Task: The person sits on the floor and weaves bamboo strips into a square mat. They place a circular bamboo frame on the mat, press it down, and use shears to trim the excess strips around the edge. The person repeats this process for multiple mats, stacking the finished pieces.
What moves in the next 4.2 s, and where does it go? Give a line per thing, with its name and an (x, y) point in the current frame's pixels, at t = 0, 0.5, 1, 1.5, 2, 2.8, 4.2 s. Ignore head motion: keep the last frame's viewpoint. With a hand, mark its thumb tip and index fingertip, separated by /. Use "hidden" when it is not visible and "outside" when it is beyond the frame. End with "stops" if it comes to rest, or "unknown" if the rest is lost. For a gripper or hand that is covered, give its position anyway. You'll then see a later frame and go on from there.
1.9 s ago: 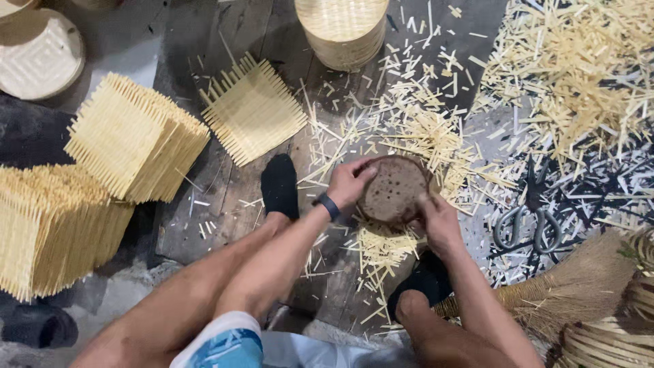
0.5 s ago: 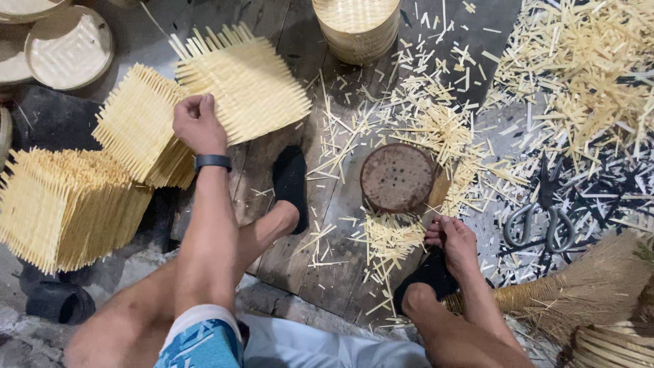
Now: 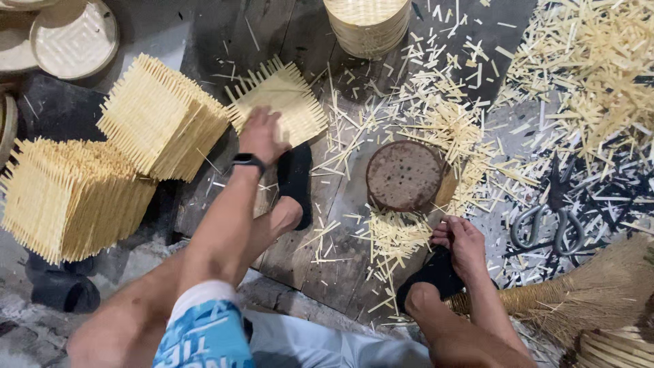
woven bamboo mat: (278, 105) (278, 105) (274, 90) (272, 87) (427, 166) (421, 173) (414, 186)
left hand: (288, 146)/(278, 112) (295, 147)/(283, 122) (251, 99)/(253, 97) (248, 101)/(246, 102) (395, 198)/(411, 190) (376, 172)/(366, 157) (407, 237)/(405, 237)
right hand: (453, 219)/(443, 219) (453, 219)/(444, 220) (456, 218)/(447, 220) (454, 217)/(445, 218) (470, 190)/(454, 186) (446, 191)/(454, 183) (594, 305)/outside

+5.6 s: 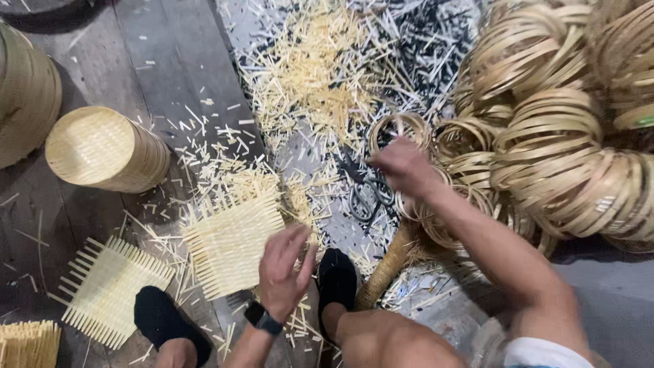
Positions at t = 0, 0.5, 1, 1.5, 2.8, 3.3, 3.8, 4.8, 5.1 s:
woven bamboo mat: (235, 243) (235, 243) (235, 243) (235, 243) (235, 243) (235, 243) (235, 243) (250, 231) (240, 232)
thin bamboo ring: (396, 164) (291, 276) (262, 322) (237, 268) (254, 236) (256, 237) (258, 236) (259, 230) (250, 231)
left hand: (312, 250)/(307, 231) (223, 268)/(234, 260) (167, 253)/(206, 281) (168, 244)/(185, 257) (224, 247)/(217, 244) (227, 246)/(220, 243) (227, 244)/(221, 240) (233, 202)/(234, 200) (230, 202)/(234, 201)
right hand: (373, 164)/(371, 164) (243, 264)/(236, 254) (200, 299)/(192, 282) (264, 213)/(265, 233) (281, 223)/(283, 215) (280, 222)/(282, 213) (279, 222)/(283, 214) (270, 257)/(280, 264) (245, 235)/(256, 232)

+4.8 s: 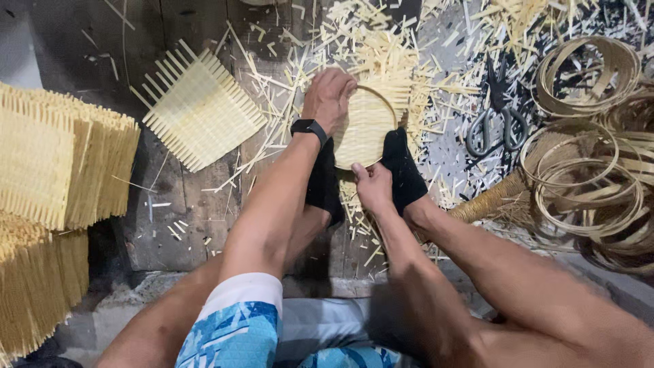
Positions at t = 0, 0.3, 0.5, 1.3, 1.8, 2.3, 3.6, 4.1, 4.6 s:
round wooden mold with block handle: hidden hidden hidden hidden hidden (375, 137) (387, 119) (388, 134) (387, 130)
woven bamboo mat: (363, 125) (358, 122) (354, 129) (342, 134) (357, 139) (371, 137) hidden hidden hidden
thin bamboo ring: (360, 127) (356, 125) (353, 130) (342, 133) (359, 141) (374, 137) (385, 121) (387, 134) (386, 131)
large metal shears: (497, 109) (497, 109) (497, 109) (497, 109) (497, 109) (486, 127) (433, 122) (420, 122) (422, 120)
left hand: (352, 82)/(352, 80) (344, 81)/(346, 81) (346, 85)/(346, 86) (311, 113)/(309, 120) (363, 124)/(357, 100) (368, 174)/(368, 153) (385, 150)/(378, 102) (371, 158)/(391, 112) (387, 153)/(375, 104)
right hand: (355, 160)/(359, 172) (359, 127)/(368, 129) (363, 78)/(370, 85) (316, 94)/(333, 93) (511, 112)/(518, 110) (473, 148)/(505, 136) (437, 133)/(451, 125) (434, 135)/(454, 129) (442, 128)/(451, 125)

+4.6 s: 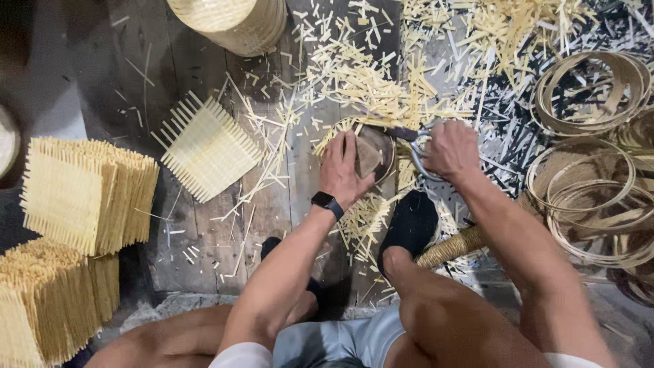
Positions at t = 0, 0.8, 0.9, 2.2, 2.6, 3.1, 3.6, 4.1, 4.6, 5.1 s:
round wooden mold with block handle: (366, 154) (360, 154) (359, 153) (361, 153) (360, 155) (357, 161) (367, 169) (368, 167) (364, 150) (363, 152)
thin bamboo ring: (365, 155) (358, 155) (357, 154) (360, 154) (358, 156) (357, 163) (366, 169) (366, 167) (364, 152) (363, 153)
large metal shears: (414, 138) (410, 135) (409, 138) (422, 140) (423, 133) (455, 117) (462, 116) stops
left hand: (370, 176)/(350, 131) (370, 168)/(333, 128) (367, 171)/(340, 127) (365, 182)/(351, 127) (352, 187)/(362, 132) (343, 168)/(335, 120) (358, 133)/(356, 130) (335, 167)/(333, 170) (347, 180)/(349, 179) (350, 181)/(345, 177)
right hand: (437, 145)/(447, 141) (424, 152)/(445, 138) (429, 149)/(443, 141) (428, 155)/(445, 139) (427, 151)/(448, 148) (453, 144)/(478, 138) (393, 147)/(398, 149) (397, 171)/(396, 174) (397, 172)/(395, 177) (395, 168)/(398, 165)

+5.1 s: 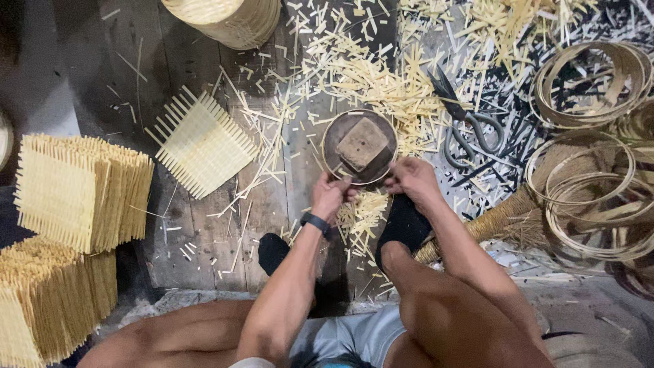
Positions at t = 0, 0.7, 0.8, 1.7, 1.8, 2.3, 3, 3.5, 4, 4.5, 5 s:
round wooden mold with block handle: (360, 146) (417, 153) (450, 138) (461, 151) (460, 148) (456, 140) (340, 146) (340, 146) hidden hidden hidden
woven bamboo mat: hidden (345, 148) (341, 144) outside outside outside stops
woven bamboo mat: (203, 143) (203, 143) (203, 143) (203, 143) (203, 143) (203, 143) (183, 142) (167, 124) (345, 145) (345, 146) (350, 138)
thin bamboo ring: (360, 147) (345, 148) (341, 144) outside outside outside stops
left hand: (346, 176)/(341, 171) (317, 124)/(323, 139) (310, 118)/(313, 134) (215, 15)/outside (214, 9)/outside (245, 26)/outside (218, 164)/(203, 142) (210, 157)/(201, 143) (338, 192)/(333, 170) (308, 160)/(283, 151) (341, 183)/(342, 185)
right hand: (392, 163)/(395, 160) (432, 158)/(434, 133) (448, 154)/(473, 132) (442, 161)/(491, 133) (441, 160)/(490, 133) (438, 148)/(476, 124) (383, 161)/(379, 166) (392, 162)/(385, 167) (381, 149)/(384, 140) (379, 150)/(387, 141) (383, 146)/(389, 136)

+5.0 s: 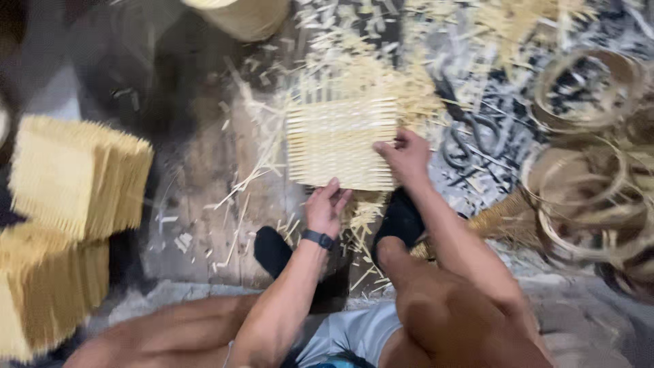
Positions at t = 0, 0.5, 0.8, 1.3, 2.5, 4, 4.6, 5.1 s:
thin bamboo ring: hidden hidden hidden (580, 157) (484, 147) (342, 184) (333, 200) (344, 186)
left hand: (333, 181)/(333, 183) (336, 194)/(338, 197) (350, 203)/(349, 201) (361, 208)/(361, 205) (429, 195)/(433, 171) (295, 151)/(310, 157) (270, 148)/(282, 164) (297, 128)/(289, 149)
right hand: (375, 146)/(381, 137) (565, 121)/(574, 101) (628, 119)/(640, 110) (581, 127)/(576, 118) (531, 159)/(532, 141) (378, 166)/(378, 145) (395, 138)/(371, 157) (383, 136)/(392, 170)

